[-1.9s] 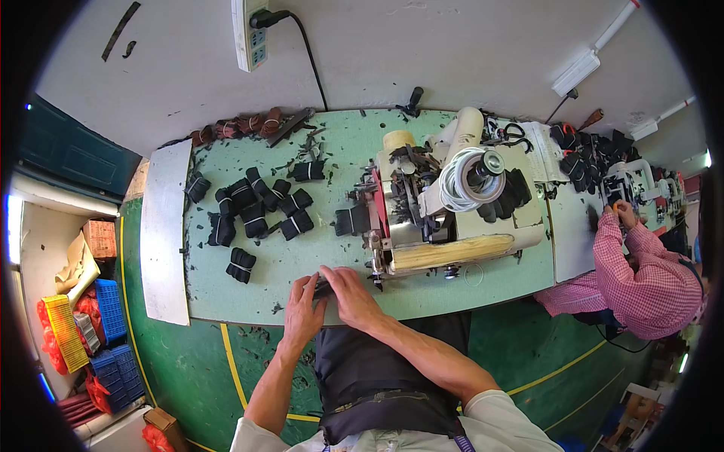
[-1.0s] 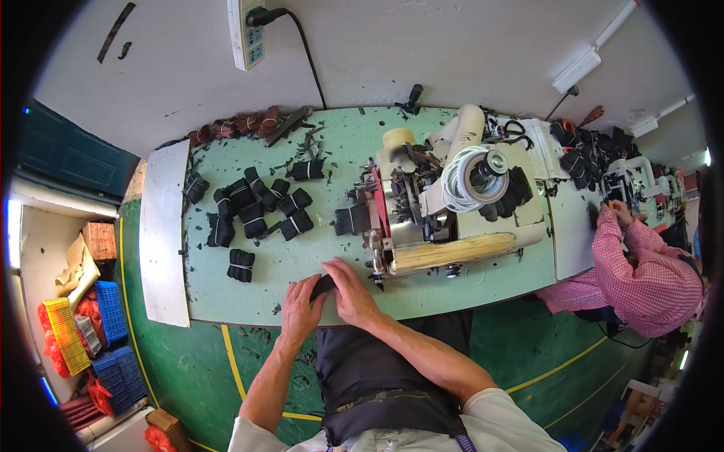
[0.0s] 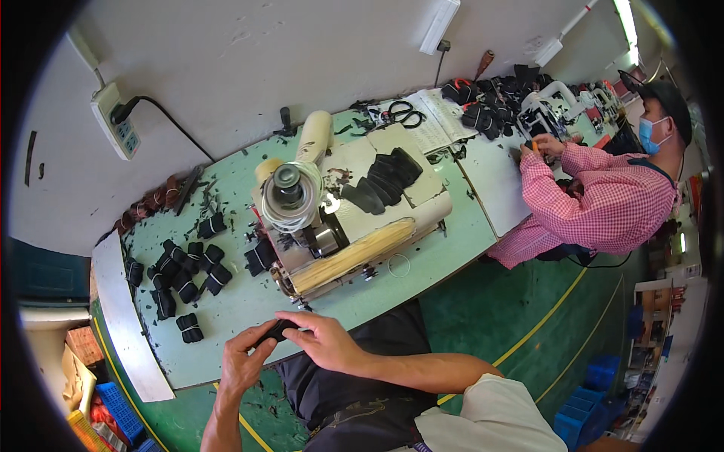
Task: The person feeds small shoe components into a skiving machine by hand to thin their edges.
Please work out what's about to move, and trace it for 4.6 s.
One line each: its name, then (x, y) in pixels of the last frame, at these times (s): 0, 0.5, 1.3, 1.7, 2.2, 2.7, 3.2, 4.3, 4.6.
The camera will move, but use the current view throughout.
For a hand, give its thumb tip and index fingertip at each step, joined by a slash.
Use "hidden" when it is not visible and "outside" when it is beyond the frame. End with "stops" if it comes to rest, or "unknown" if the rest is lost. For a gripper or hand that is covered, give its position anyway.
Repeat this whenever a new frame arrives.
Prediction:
small stack of black shoe pieces: (278, 330) (289, 276) (304, 272) (304, 271) (298, 272) (297, 271) (306, 272) (298, 267) (301, 266)
left hand: (274, 344)/(271, 323) (284, 275)/(284, 280) (296, 272)/(292, 277) (296, 270)/(294, 271) (293, 269)/(291, 272) (292, 268)/(288, 270) (297, 265)/(295, 268) (292, 265)/(288, 265) (292, 264)/(290, 261)
right hand: (287, 330)/(278, 310) (346, 254)/(345, 242) (338, 250)/(329, 243) (338, 251)/(331, 238) (344, 254)/(341, 240) (347, 255)/(342, 241) (338, 255)/(335, 241) (344, 256)/(341, 243) (344, 254)/(342, 243)

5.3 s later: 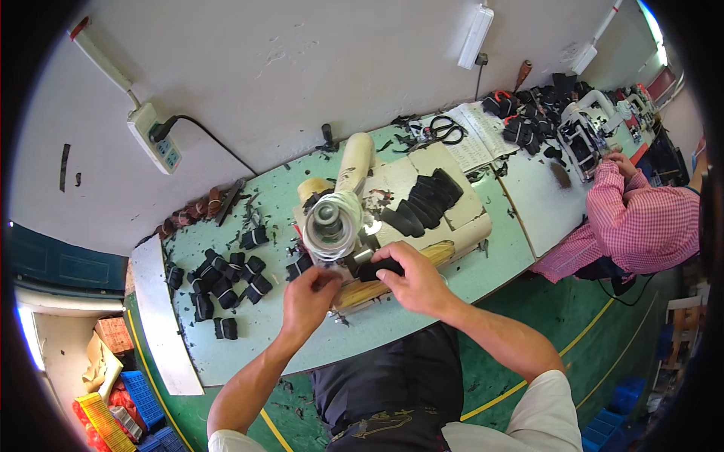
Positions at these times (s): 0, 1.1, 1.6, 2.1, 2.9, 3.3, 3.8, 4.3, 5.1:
small stack of black shoe pieces: (379, 269) hidden hidden (324, 290) (339, 291) (329, 290) (326, 290) (327, 290) (338, 286)
left hand: (336, 284)/(335, 279) (296, 294)/(294, 278) (295, 297)/(292, 288) (327, 286)/(325, 289) (341, 281)/(335, 279) (334, 282)/(327, 283) (331, 281)/(325, 284) (330, 285)/(326, 286) (338, 278)/(333, 277)
right hand: (381, 275)/(378, 258) (310, 311)/(298, 306) (332, 285)/(327, 277) (373, 276)/(372, 253) (372, 271)/(369, 264) (378, 273)/(372, 265) (381, 273)/(377, 265) (382, 274)/(377, 264) (372, 275)/(368, 265)

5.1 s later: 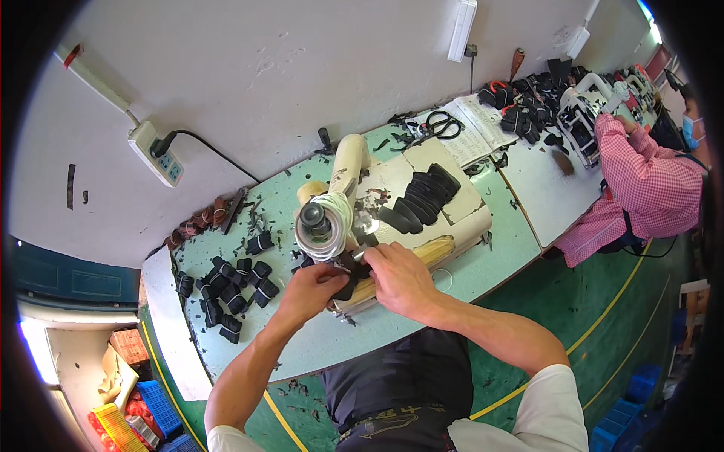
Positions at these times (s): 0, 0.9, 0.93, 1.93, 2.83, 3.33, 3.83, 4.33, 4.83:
small stack of black shoe pieces: (344, 287) (331, 290) (331, 290) (334, 291) (372, 270) (374, 267) (374, 261) (392, 216) hidden
large stack of black shoe pieces: (423, 199) (423, 199) (423, 199) (423, 199) (423, 199) (423, 199) (423, 199) (431, 186) (404, 203)
left hand: (343, 279)/(339, 278) (336, 285)/(332, 291) (338, 284)/(334, 290) (337, 286)/(334, 285) (338, 283)/(337, 273) (336, 282)/(336, 266) (333, 286)/(327, 271) (385, 315)/(383, 298) (390, 319)/(389, 301)
right hand: (376, 275)/(371, 265) (387, 278)/(379, 265) (386, 277)/(378, 265) (389, 275)/(381, 261) (384, 276)/(376, 263) (386, 278)/(378, 261) (385, 272)/(378, 250) (400, 228)/(410, 181) (404, 227)/(419, 161)

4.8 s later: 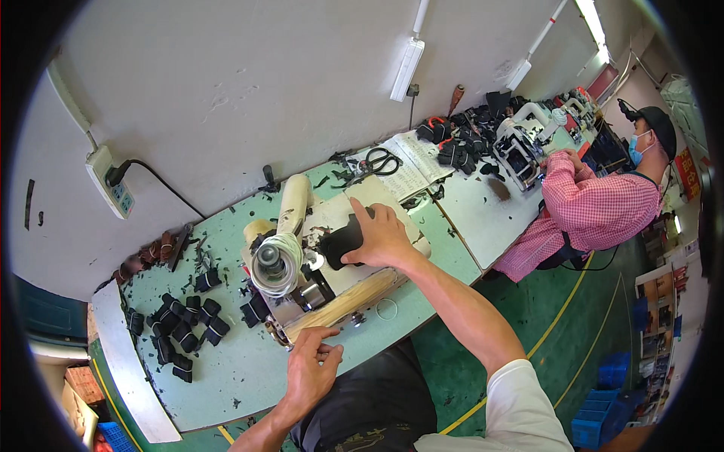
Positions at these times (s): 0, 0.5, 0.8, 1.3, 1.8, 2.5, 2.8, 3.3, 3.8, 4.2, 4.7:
large stack of black shoe pieces: (345, 240) (356, 232) (359, 236) (345, 241) (346, 252) (355, 313) (341, 380) (337, 403) (336, 405) (318, 404) (314, 405)
white rubber band: (387, 310) (387, 310) (387, 310) (387, 310) (387, 310) (387, 310) (387, 310) (387, 310) (387, 310) (388, 307) (328, 388)
left hand: (342, 349)/(338, 333) (348, 266)/(335, 226) (347, 271)/(348, 230) (344, 268)/(335, 228) (346, 268)/(329, 233) (372, 329)/(371, 313) (351, 390)/(358, 374) (358, 409)/(365, 395) (363, 419)/(361, 402) (340, 410)/(330, 390) (338, 417)/(334, 396)
right hand: (346, 261)/(358, 199) (365, 250)/(369, 198) (370, 232)/(369, 201) (360, 262)/(346, 223) (355, 267)/(346, 234) (362, 339)/(369, 287) (360, 365)/(354, 327) (344, 379)/(325, 382) (338, 390)/(331, 387) (396, 321)/(397, 313) (334, 384)/(336, 377)

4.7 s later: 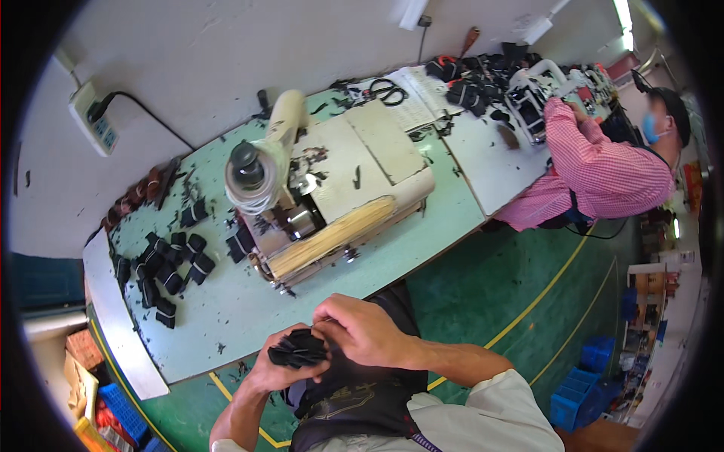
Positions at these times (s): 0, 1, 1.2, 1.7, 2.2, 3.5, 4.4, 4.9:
large stack of black shoe pieces: (299, 349) (264, 320) (237, 316) (261, 322) (222, 135) stops
bundle of black shoe pieces: (241, 243) (241, 243) (241, 243) (241, 243) (241, 243) (301, 317) (312, 332) (286, 308)
white rubber band: (317, 329) (279, 345) (290, 352) (253, 324) (220, 136) stops
white rubber band: (240, 243) (240, 243) (240, 243) (240, 243) (240, 243) (298, 328) (351, 291) (382, 259)
left hand: (327, 364)/(324, 339) (282, 354)/(286, 333) (252, 353)/(260, 319) (273, 350)/(272, 315) (214, 226)/(208, 212) (290, 330)/(305, 321) (316, 347)/(310, 321) (279, 322)/(283, 302)
right hand: (324, 325)/(327, 317) (308, 378)/(317, 370) (328, 361)/(343, 360) (288, 381)/(274, 349) (377, 334)/(358, 337) (312, 331)/(309, 326) (348, 283)/(352, 293) (323, 305)/(319, 281)

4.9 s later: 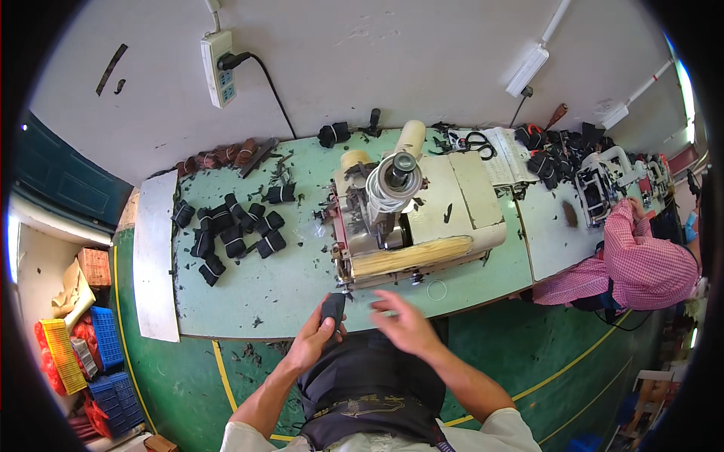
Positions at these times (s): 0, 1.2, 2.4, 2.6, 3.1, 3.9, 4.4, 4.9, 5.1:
bundle of black shoe pieces: (333, 311) (295, 321) (285, 318) (276, 318) (277, 322) (244, 331) (272, 333) stops
thin stack of black shoe pieces: hidden hidden (298, 314) (305, 293) (294, 290) stops
thin stack of black shoe pieces: hidden hidden hidden hidden (278, 313) (263, 303) stops
left hand: (330, 319)/(337, 303) (299, 329)/(301, 320) (288, 321)/(290, 316) (278, 320)/(282, 313) (275, 321)/(281, 313) (248, 328)/(248, 323) (283, 339)/(277, 318) (284, 345)/(285, 333) (285, 345)/(286, 335)
right hand: (376, 316)/(377, 295) (302, 320)/(308, 311) (300, 316)/(303, 303) (309, 299)/(308, 284) (285, 312)/(274, 301) (266, 299)/(268, 288) (270, 332)/(274, 321) (277, 337)/(279, 327) (277, 338)/(280, 328)

